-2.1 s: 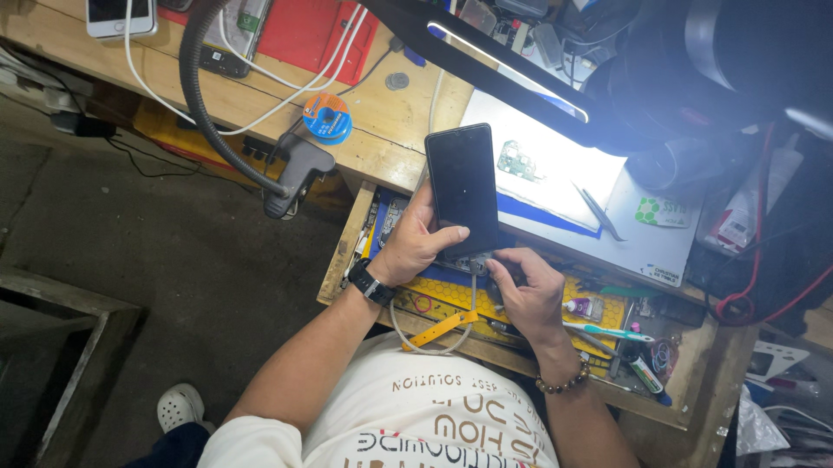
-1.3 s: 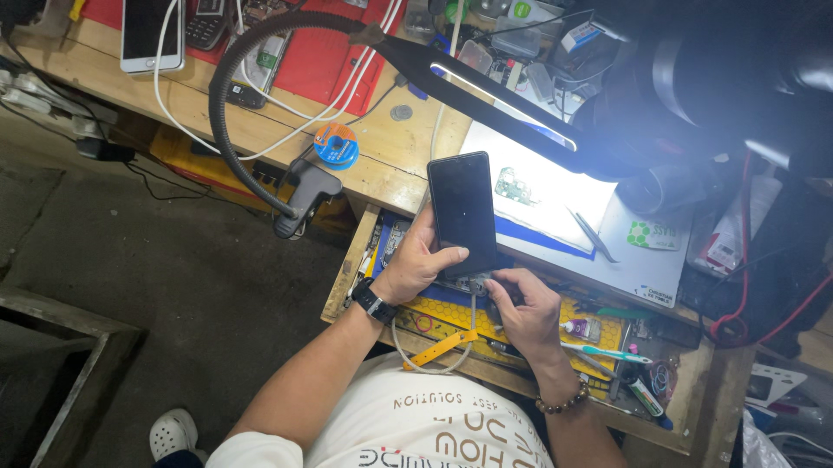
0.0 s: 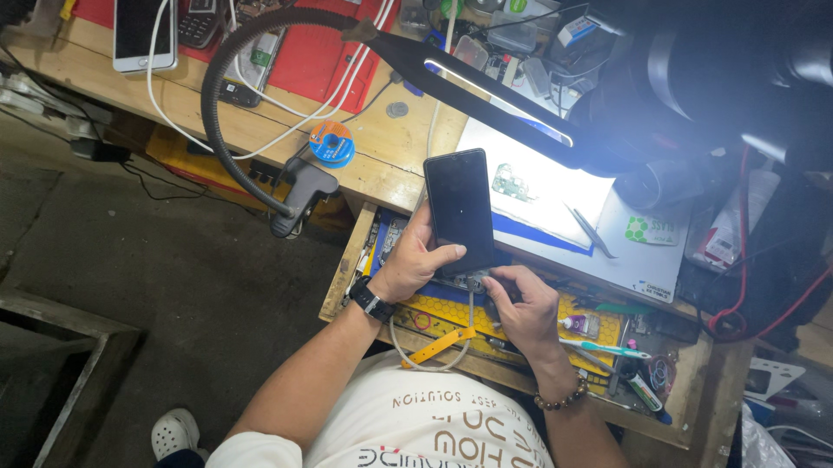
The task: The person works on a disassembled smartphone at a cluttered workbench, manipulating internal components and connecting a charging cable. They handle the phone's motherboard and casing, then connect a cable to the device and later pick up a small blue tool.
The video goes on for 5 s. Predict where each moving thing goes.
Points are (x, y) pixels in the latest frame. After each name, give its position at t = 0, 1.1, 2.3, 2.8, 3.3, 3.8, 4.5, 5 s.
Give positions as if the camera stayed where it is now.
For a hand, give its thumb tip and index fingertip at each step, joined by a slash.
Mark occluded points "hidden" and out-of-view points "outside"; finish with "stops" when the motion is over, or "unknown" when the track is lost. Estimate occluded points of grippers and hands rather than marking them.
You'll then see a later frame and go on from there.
black smartphone with open back: (459, 213) (497, 210) (478, 227) (476, 226) (476, 224) (479, 228) (485, 232) (486, 232)
white charging cable with yellow tag: (433, 368) (430, 355) (442, 353) stops
left hand: (463, 251)/(457, 190) (493, 288)/(486, 187) (466, 240)/(479, 227) (464, 237)/(477, 225) (464, 235)/(477, 225) (465, 237)/(479, 225) (470, 242)/(485, 230) (469, 242)/(485, 231)
right hand: (486, 279)/(491, 272) (490, 250)/(496, 212) (483, 248)/(489, 247) (490, 247)/(488, 242) (482, 259)/(482, 241) (520, 266)/(524, 250) (496, 285)/(493, 270) (497, 285)/(495, 270)

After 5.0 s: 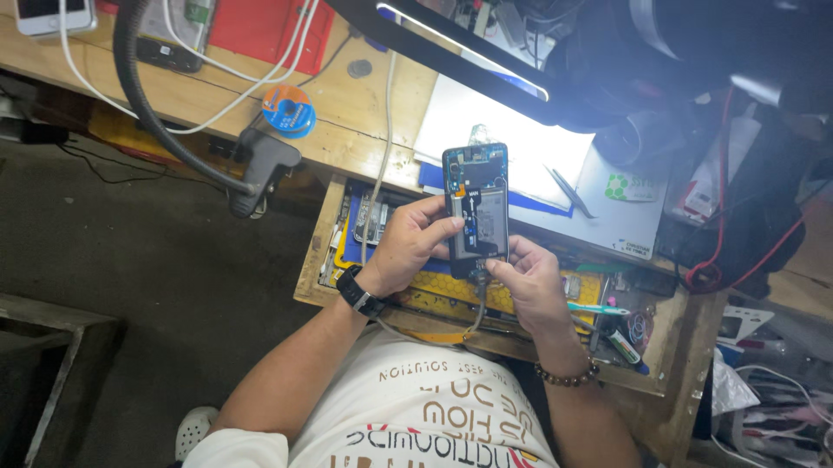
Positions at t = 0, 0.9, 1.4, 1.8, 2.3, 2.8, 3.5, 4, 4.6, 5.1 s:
black smartphone with open back: (476, 208) (468, 222) stops
left hand: (459, 220)/(475, 206) (450, 203)/(454, 201) stops
right hand: (489, 262)/(486, 246) (486, 272)/(482, 259) stops

